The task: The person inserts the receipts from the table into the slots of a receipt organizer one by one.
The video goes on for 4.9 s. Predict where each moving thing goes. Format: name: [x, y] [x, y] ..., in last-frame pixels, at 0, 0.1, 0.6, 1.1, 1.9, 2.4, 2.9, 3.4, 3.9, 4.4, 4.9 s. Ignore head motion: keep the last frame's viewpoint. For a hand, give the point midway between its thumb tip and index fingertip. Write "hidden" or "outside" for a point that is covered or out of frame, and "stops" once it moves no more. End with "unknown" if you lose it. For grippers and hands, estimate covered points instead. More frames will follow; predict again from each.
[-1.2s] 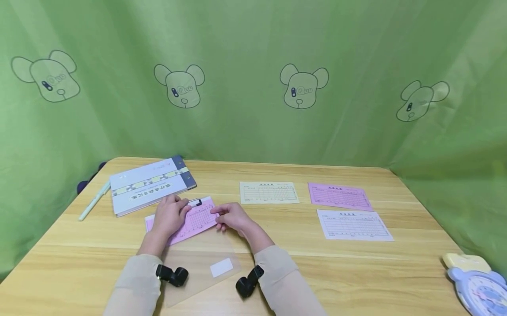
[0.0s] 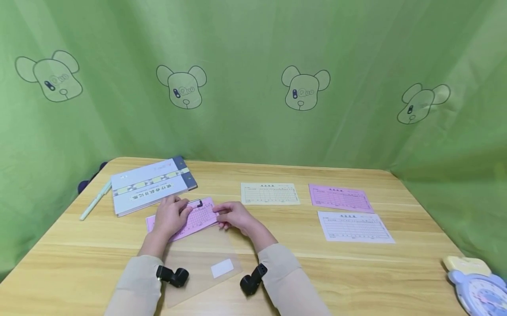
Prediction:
right hand: [228, 214] [232, 214] [263, 208] [311, 199] [379, 200] [393, 207] [389, 215] [386, 218] stops

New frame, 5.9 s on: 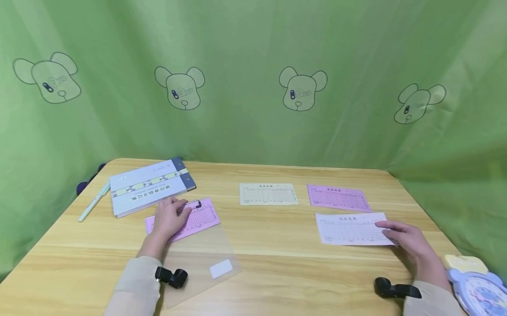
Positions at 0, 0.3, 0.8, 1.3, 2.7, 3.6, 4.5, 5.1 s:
white receipt: [349, 227] [346, 226] [313, 216] [265, 214] [196, 232] [189, 227] [188, 226] [186, 223]

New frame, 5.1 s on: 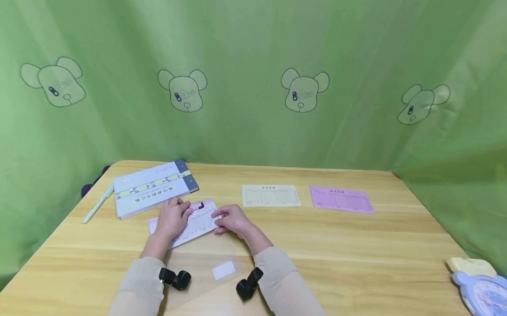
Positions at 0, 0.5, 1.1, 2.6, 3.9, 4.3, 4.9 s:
right hand: [226, 219] [225, 217] [224, 216] [324, 185] [373, 198] stops

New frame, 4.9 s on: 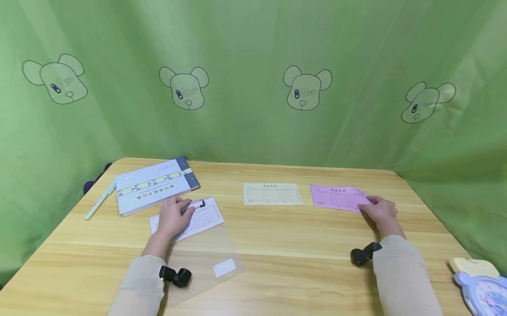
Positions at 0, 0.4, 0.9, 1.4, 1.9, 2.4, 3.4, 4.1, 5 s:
pink receipt: [342, 198] [344, 200] [342, 200] [341, 197] [319, 191] [270, 195] [211, 226] [193, 227] [192, 227]
right hand: [374, 201] [376, 202] [379, 207] [380, 201] [357, 193] [312, 192] [253, 211] [232, 218] [231, 218]

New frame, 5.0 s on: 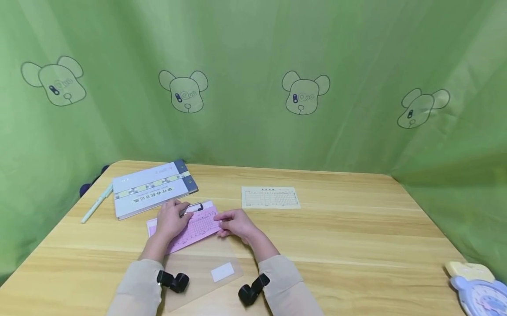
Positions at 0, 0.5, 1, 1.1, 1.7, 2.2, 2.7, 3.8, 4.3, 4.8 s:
right hand: [230, 221] [229, 221] [229, 220] [229, 219] [227, 216] [227, 215] [231, 215] [300, 186] [303, 192] [302, 194]

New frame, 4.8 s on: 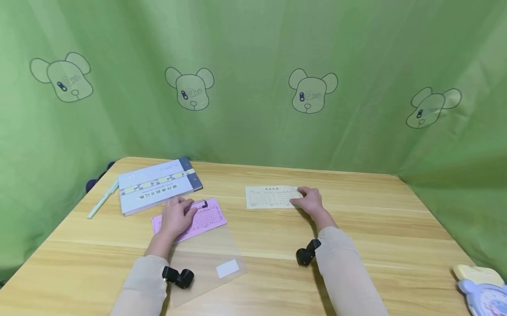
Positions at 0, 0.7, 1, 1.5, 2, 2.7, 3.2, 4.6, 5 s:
pale yellow receipt: [275, 197] [279, 197] [280, 196] [282, 194] [270, 193] [245, 211] [227, 223] [195, 226] [196, 225]
right hand: [307, 194] [309, 196] [313, 196] [317, 196] [307, 193] [282, 205] [266, 214] [235, 220] [235, 220]

